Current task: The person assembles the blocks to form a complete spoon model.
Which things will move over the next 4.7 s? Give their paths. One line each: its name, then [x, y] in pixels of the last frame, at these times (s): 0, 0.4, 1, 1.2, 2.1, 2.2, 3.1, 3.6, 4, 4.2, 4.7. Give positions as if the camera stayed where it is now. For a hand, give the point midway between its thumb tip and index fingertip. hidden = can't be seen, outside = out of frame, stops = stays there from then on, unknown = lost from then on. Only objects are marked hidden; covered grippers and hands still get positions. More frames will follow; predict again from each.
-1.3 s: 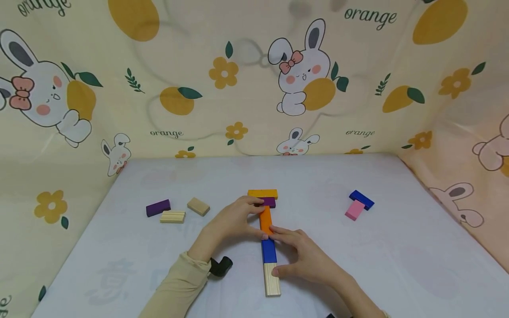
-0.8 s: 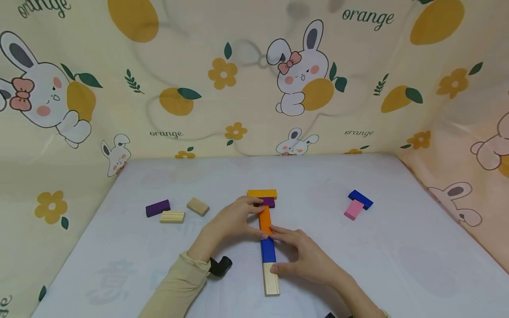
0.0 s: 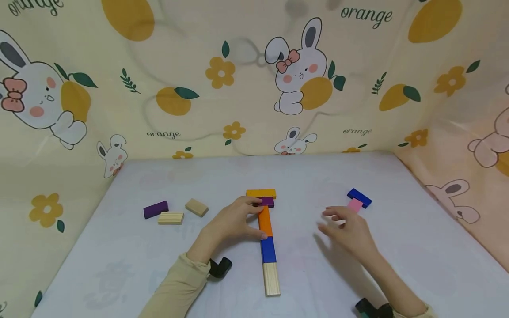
pink block: [355, 206] [355, 206] [351, 208] [351, 207] [345, 207] [345, 207] [309, 194] [282, 182] [277, 181] [277, 181] [273, 181]
right hand: [325, 219] [360, 213] [356, 212] [356, 211] [351, 212] [351, 212] [315, 196] [287, 184] [283, 183] [282, 182] [279, 182]

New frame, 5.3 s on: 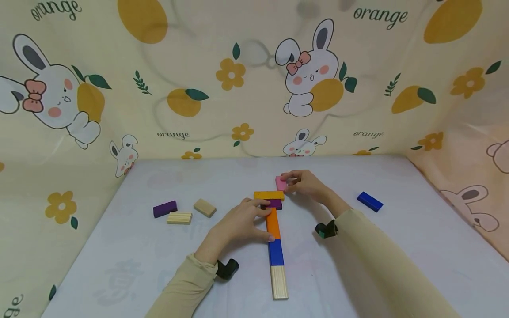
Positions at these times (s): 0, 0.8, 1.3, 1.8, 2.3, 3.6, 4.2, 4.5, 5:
right hand: [287, 185] [292, 195] [295, 214] [284, 236] [280, 241] stops

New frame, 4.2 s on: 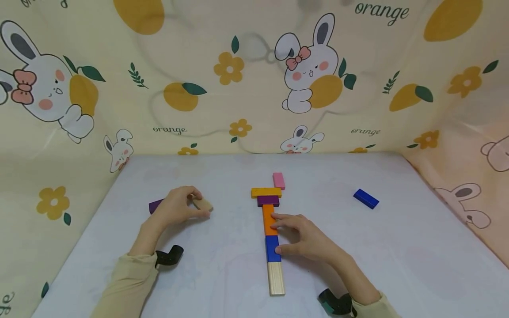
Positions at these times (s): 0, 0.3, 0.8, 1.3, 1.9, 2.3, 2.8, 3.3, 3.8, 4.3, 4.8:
plain tan wooden block: [203, 204] [203, 205] [204, 205] [205, 207] [240, 188] [248, 176] [248, 179] stops
left hand: [210, 208] [211, 208] [210, 209] [212, 210] [246, 191] [255, 178] [254, 181] [255, 183] [256, 184] [261, 206] [273, 225]

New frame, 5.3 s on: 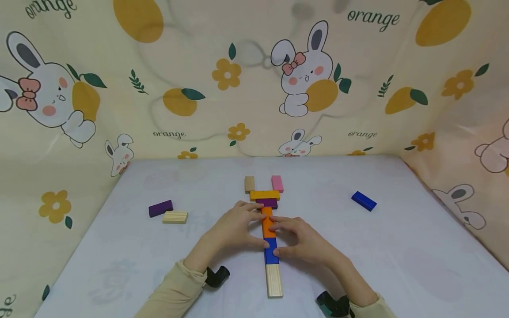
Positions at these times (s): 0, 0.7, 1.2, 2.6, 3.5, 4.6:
blue block: [363, 201] [363, 201] [363, 201] [359, 202] [319, 194] [264, 184]
right hand: [276, 240] [296, 228] [357, 208] [366, 206] [329, 197] [276, 187]

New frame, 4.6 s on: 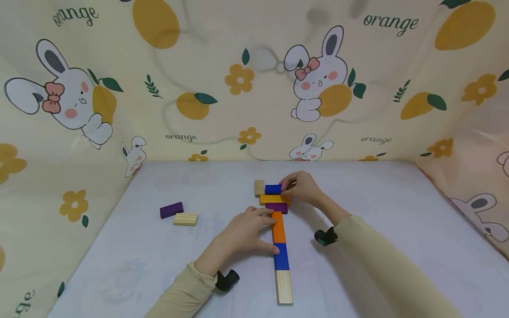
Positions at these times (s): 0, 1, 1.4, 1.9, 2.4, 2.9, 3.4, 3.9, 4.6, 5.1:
left hand: [283, 236] [283, 236] [283, 236] [283, 237] [283, 236] [283, 235] [277, 233] [192, 217] [188, 225] [187, 227]
right hand: [286, 192] [284, 192] [284, 192] [285, 195] [290, 229] [285, 236] unknown

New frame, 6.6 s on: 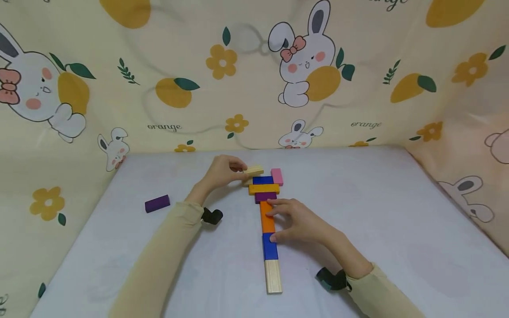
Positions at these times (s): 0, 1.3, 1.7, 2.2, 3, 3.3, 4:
left hand: [252, 173] [261, 170] [231, 177] [162, 196] [155, 208] [156, 208] [159, 203]

